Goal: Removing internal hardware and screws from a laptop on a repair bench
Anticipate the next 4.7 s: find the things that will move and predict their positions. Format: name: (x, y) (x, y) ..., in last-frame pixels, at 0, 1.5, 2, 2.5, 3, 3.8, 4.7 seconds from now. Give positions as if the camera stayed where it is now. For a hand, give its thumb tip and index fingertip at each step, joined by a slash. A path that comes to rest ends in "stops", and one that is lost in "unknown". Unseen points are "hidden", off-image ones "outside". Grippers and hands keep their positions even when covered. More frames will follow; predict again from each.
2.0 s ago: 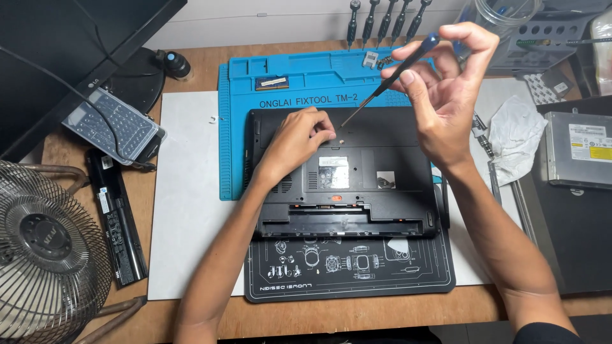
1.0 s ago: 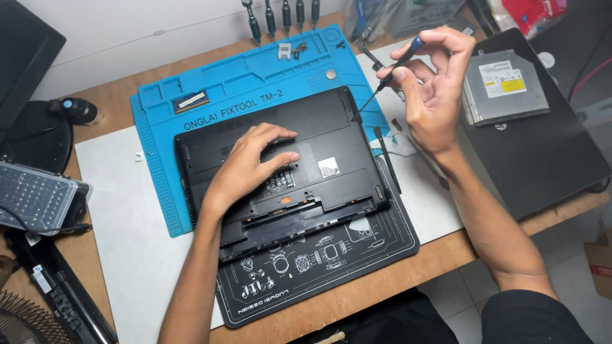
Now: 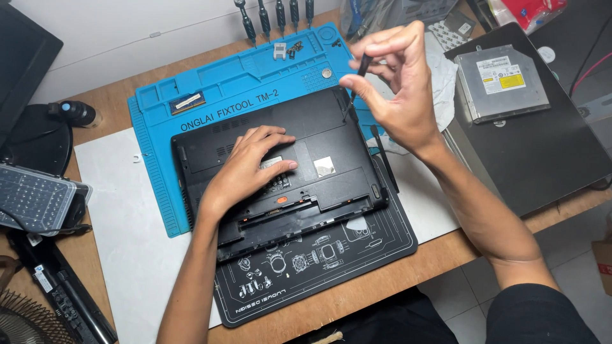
black precision screwdriver with blue cap: (357, 86) (350, 84) (355, 84) (350, 72) (329, 80) (247, 111) (148, 152)
left hand: (295, 165)/(295, 142) (296, 164)/(295, 140) (295, 165)/(296, 141) (297, 156)/(297, 132) (283, 139)/(283, 134) (247, 133)/(254, 116) (159, 147)/(171, 144)
right hand: (342, 80)/(374, 53) (334, 72)/(361, 47) (356, 72)/(368, 47) (364, 53)/(388, 18) (350, 56)/(381, 25) (247, 111)/(272, 84) unknown

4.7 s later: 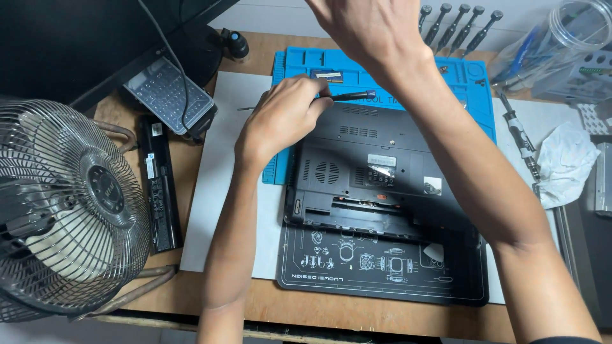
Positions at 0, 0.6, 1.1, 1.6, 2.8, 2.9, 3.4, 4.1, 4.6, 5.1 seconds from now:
black precision screwdriver with blue cap: (311, 100) (309, 102) (324, 95) (352, 94) (352, 95) (354, 95) (358, 97) (362, 95) stops
left hand: (326, 100)/(330, 102) (328, 103)/(327, 103) (329, 97)/(327, 100) (358, 105)/(357, 103) (355, 106)/(363, 103) (355, 102)/(360, 103) (362, 108)/(362, 101) (371, 110)/(382, 86) (372, 104)/(386, 84) (365, 101)/(366, 103)

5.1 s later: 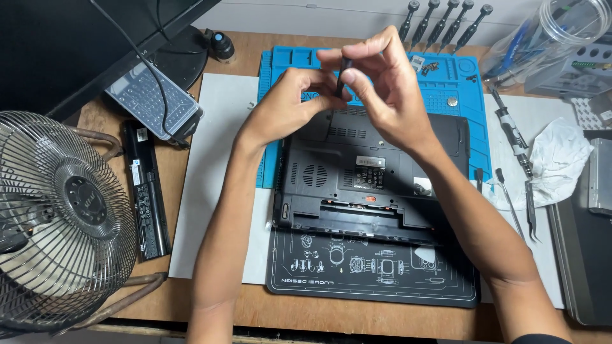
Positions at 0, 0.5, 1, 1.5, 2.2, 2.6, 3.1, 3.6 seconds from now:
black precision screwdriver with blue cap: (338, 94) (340, 94) (342, 95) (366, 89) (372, 87) (380, 83) (382, 85) (373, 100)
left hand: (345, 103)/(347, 105) (353, 111)/(323, 99) (359, 117)/(327, 101) (319, 142)/(324, 130) (319, 133)/(324, 131) (332, 133)/(326, 138) (360, 115)/(350, 115) (365, 106)/(373, 105)
right hand: (345, 73)/(352, 60) (332, 90)/(344, 65) (336, 90)/(357, 63) (375, 82)/(412, 52) (378, 78)/(412, 46) (391, 69)/(430, 41) (390, 67)/(432, 38) (472, 64)/(522, 57)

